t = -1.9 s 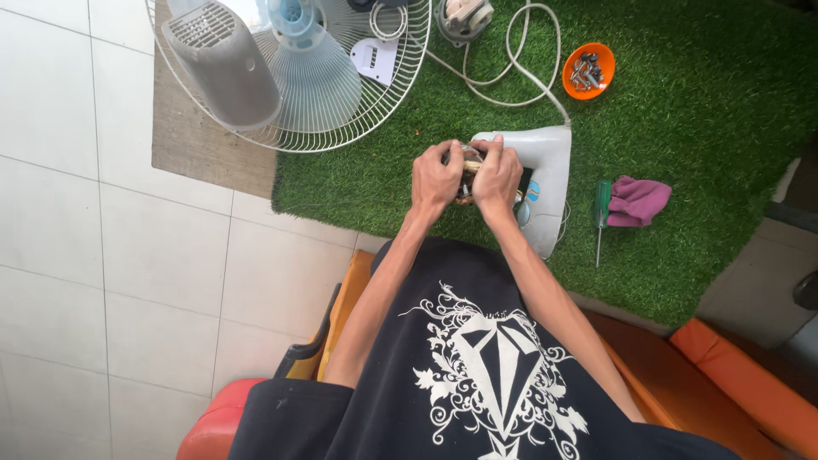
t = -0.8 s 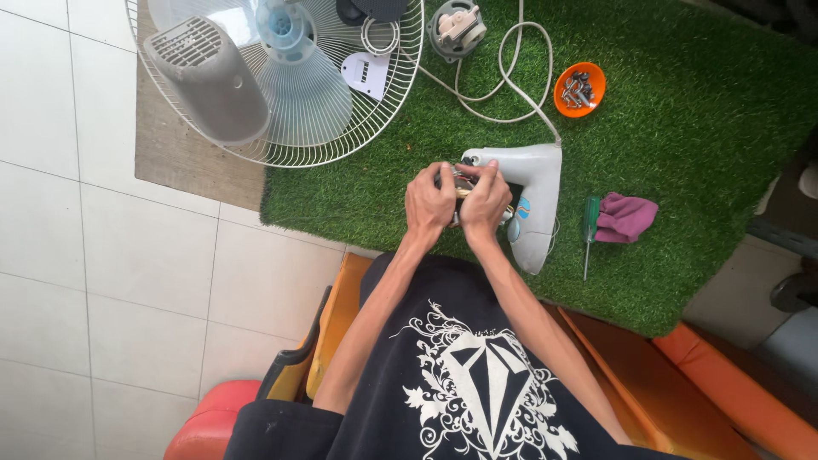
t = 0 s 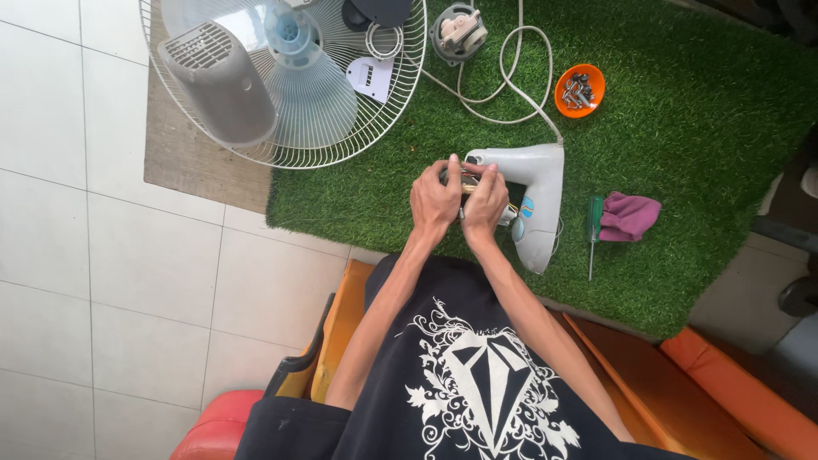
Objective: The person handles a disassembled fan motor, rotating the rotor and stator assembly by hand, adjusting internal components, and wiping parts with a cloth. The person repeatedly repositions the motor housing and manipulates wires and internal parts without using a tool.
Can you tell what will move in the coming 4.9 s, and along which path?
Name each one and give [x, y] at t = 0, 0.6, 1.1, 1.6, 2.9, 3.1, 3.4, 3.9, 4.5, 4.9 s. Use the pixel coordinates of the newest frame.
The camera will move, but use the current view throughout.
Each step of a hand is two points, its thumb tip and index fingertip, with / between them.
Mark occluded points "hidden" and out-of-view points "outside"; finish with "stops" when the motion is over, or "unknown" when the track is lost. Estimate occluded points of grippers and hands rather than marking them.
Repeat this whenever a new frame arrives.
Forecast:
fan motor with copper windings: [468, 185] [464, 198] [460, 193] [456, 192] [465, 193] [478, 197] [479, 196] [470, 190] [489, 187] [475, 179]
left hand: [455, 158]/[453, 166] [447, 158]/[444, 155] [421, 167]/[432, 159] [425, 166]/[442, 169] [443, 166]/[448, 171] [459, 165]/[454, 165] [444, 167]/[448, 169] [479, 207]/[436, 179] [483, 198]/[460, 163] [479, 184]/[452, 159]
right hand: [495, 165]/[468, 167] [480, 150]/[476, 151] [447, 143]/[459, 173] [448, 149]/[455, 176] [474, 162]/[464, 167] [501, 142]/[464, 161] [477, 147]/[473, 171] [490, 136]/[471, 165] [521, 132]/[477, 157] [514, 145]/[480, 153]

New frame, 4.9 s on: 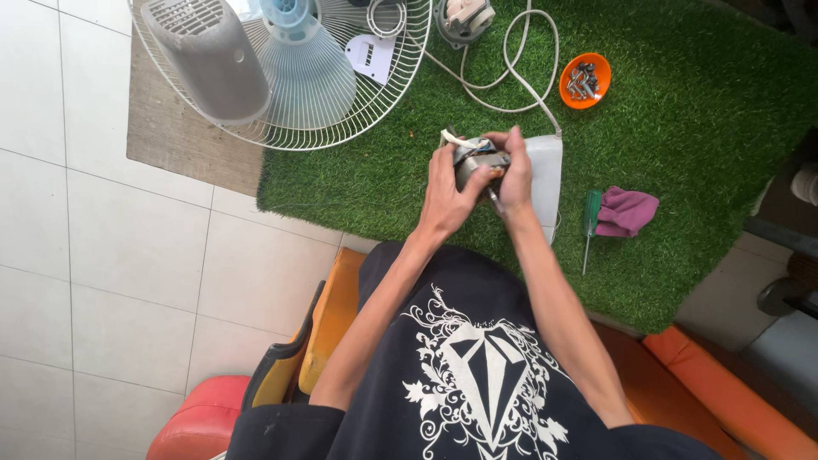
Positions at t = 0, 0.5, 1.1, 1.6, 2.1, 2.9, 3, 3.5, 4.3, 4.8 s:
fan motor with copper windings: [479, 165] [479, 168] [462, 167] [465, 169] [466, 170] [462, 171] [455, 172] [451, 177] stops
left hand: [485, 170]/[457, 143] [454, 139]/[462, 138] [431, 135]/[457, 134] [438, 135]/[462, 134] [442, 139]/[463, 141] [425, 131]/[460, 143] [420, 126]/[456, 144] [417, 121]/[455, 148] [423, 116]/[454, 148] [415, 115]/[448, 145]
right hand: [522, 131]/[485, 138] [484, 133]/[492, 137] [486, 153]/[477, 136] [477, 155]/[481, 142] [472, 147]/[480, 138] [494, 160]/[480, 146] [487, 167]/[480, 148] [480, 163]/[474, 158] [482, 147]/[484, 150] [475, 159]/[475, 149]

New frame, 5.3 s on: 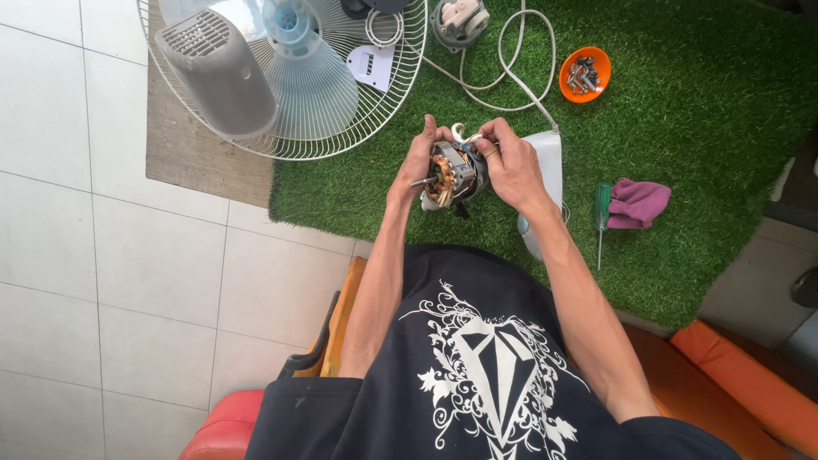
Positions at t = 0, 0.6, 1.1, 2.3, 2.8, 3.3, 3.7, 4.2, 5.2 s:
fan motor with copper windings: [454, 172] [452, 173] [458, 165] [451, 177] [451, 171] [458, 161] [460, 171] [447, 170] [459, 157]
left hand: [426, 121]/[453, 151] [417, 119]/[451, 146] [414, 119]/[453, 142] [442, 125]/[446, 158] [434, 126]/[446, 157] [445, 120]/[449, 148] [448, 131]/[439, 134] [423, 138]/[438, 148] [428, 113]/[435, 132]
right hand: [481, 142]/[484, 138] [477, 149]/[477, 141] [453, 179]/[482, 140] [467, 126]/[459, 145] [473, 129]/[459, 147] [484, 138]/[468, 149] [473, 132]/[470, 148] [451, 109]/[449, 134] [503, 132]/[481, 134]

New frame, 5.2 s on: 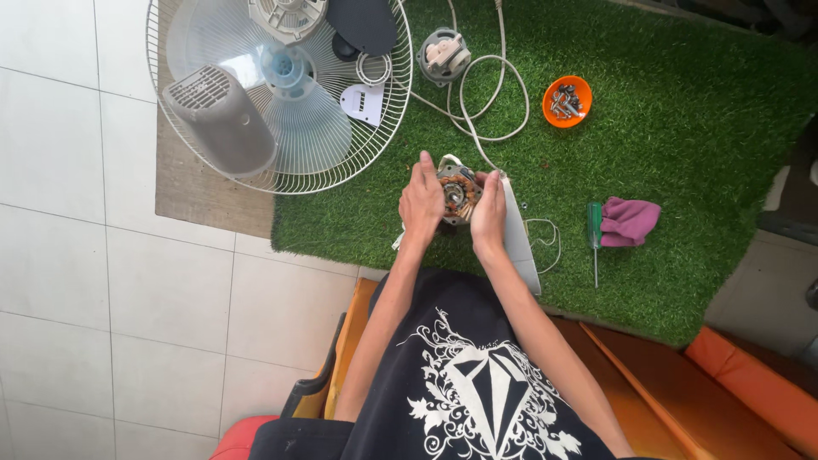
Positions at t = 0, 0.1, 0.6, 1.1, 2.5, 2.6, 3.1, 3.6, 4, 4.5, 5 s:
fan motor with copper windings: [458, 194] [458, 195] [453, 211] [457, 198] [456, 197] [456, 196] [452, 217] [454, 211] [451, 209] [448, 199] [442, 215]
left hand: [425, 157]/[434, 171] [436, 164]/[435, 169] [450, 150]/[446, 182] [448, 146]/[448, 180] [439, 169]/[441, 182] [441, 169]/[444, 181] [446, 172]/[436, 172] [446, 173]/[441, 186] [447, 174]/[440, 182] [433, 167]/[437, 173] [444, 162]/[440, 186]
right hand: [499, 170]/[479, 171] [497, 168]/[475, 170] [464, 172]/[461, 176] [478, 165]/[462, 177] [481, 154]/[460, 174] [483, 154]/[459, 173] [451, 164]/[459, 184] [460, 161]/[459, 181] [462, 164]/[455, 180] [473, 173]/[463, 178] [461, 175]/[456, 183]

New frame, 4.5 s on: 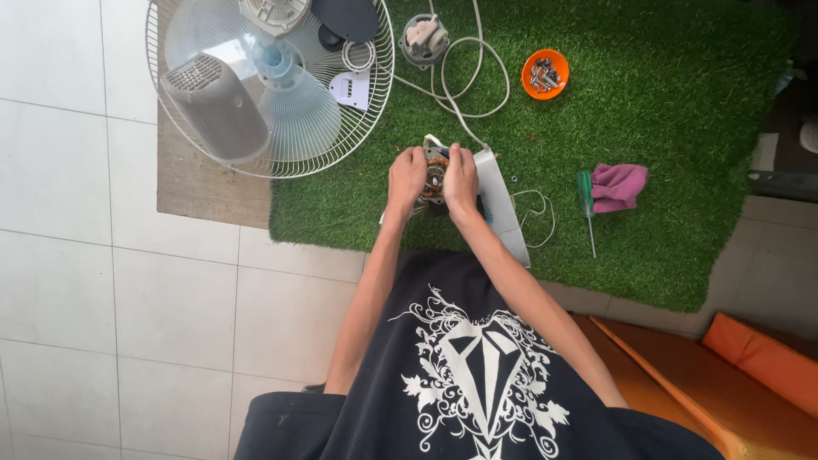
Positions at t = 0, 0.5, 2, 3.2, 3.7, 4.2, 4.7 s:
fan motor with copper windings: [435, 176] [429, 190] [440, 185] [464, 212] [462, 202] [460, 202] [455, 197]
left hand: [417, 143]/[423, 153] [426, 134]/[426, 163] [419, 157]/[421, 158] [468, 206]/[446, 191] [439, 175]/[443, 181] [441, 177]/[444, 186] [438, 163]/[439, 173]
right hand: [457, 147]/[448, 155] [443, 146]/[440, 157] [457, 144]/[449, 160] [474, 177]/[473, 181] [453, 155]/[459, 175] [462, 162]/[460, 178] [479, 159]/[463, 174]

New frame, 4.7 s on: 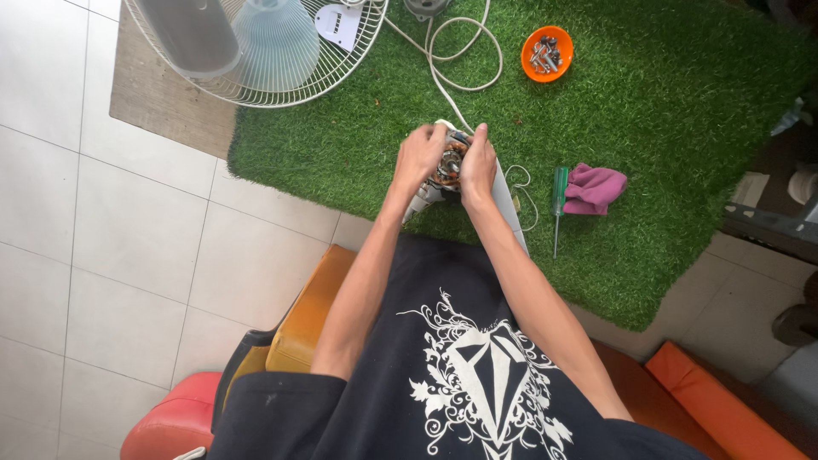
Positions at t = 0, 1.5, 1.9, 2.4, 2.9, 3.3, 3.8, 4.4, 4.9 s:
fan motor with copper windings: [450, 162] [436, 166] [409, 156] [403, 146] [417, 144] [414, 124] [415, 130] [406, 119] [397, 116]
left hand: [442, 120]/[439, 132] [416, 170]/[418, 156] [388, 155]/[396, 149] [392, 148]/[385, 147] [408, 154]/[389, 130] [407, 127]/[387, 106] [406, 135]/[391, 100] [397, 123]/[388, 92] [386, 120]/[384, 95]
right hand: [486, 127]/[464, 139] [500, 146]/[471, 142] [453, 169]/[444, 154] [439, 182]/[441, 161] [436, 173]/[437, 165] [434, 169]/[428, 164] [427, 166]/[434, 143] [514, 149]/[510, 135] [596, 188]/[627, 199]

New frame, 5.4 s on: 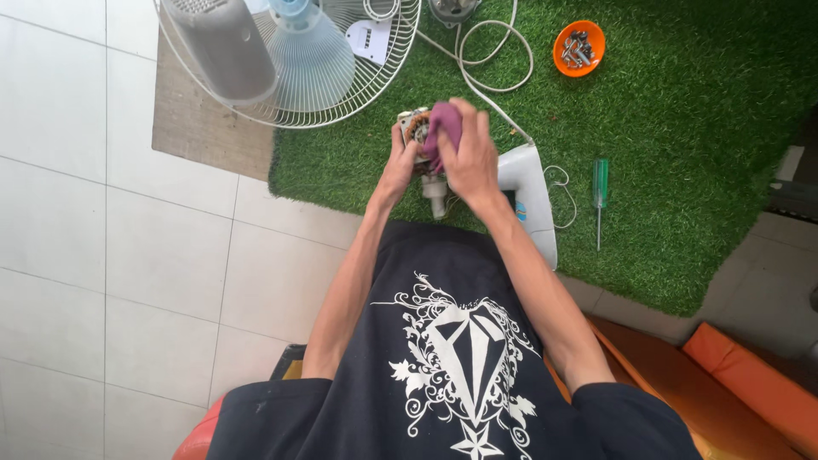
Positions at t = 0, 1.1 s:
purple cloth: [442, 130] [456, 178]
left hand: [418, 142]/[415, 117] [398, 147]/[405, 115]
right hand: [441, 132]/[458, 102] [456, 172]/[462, 157]

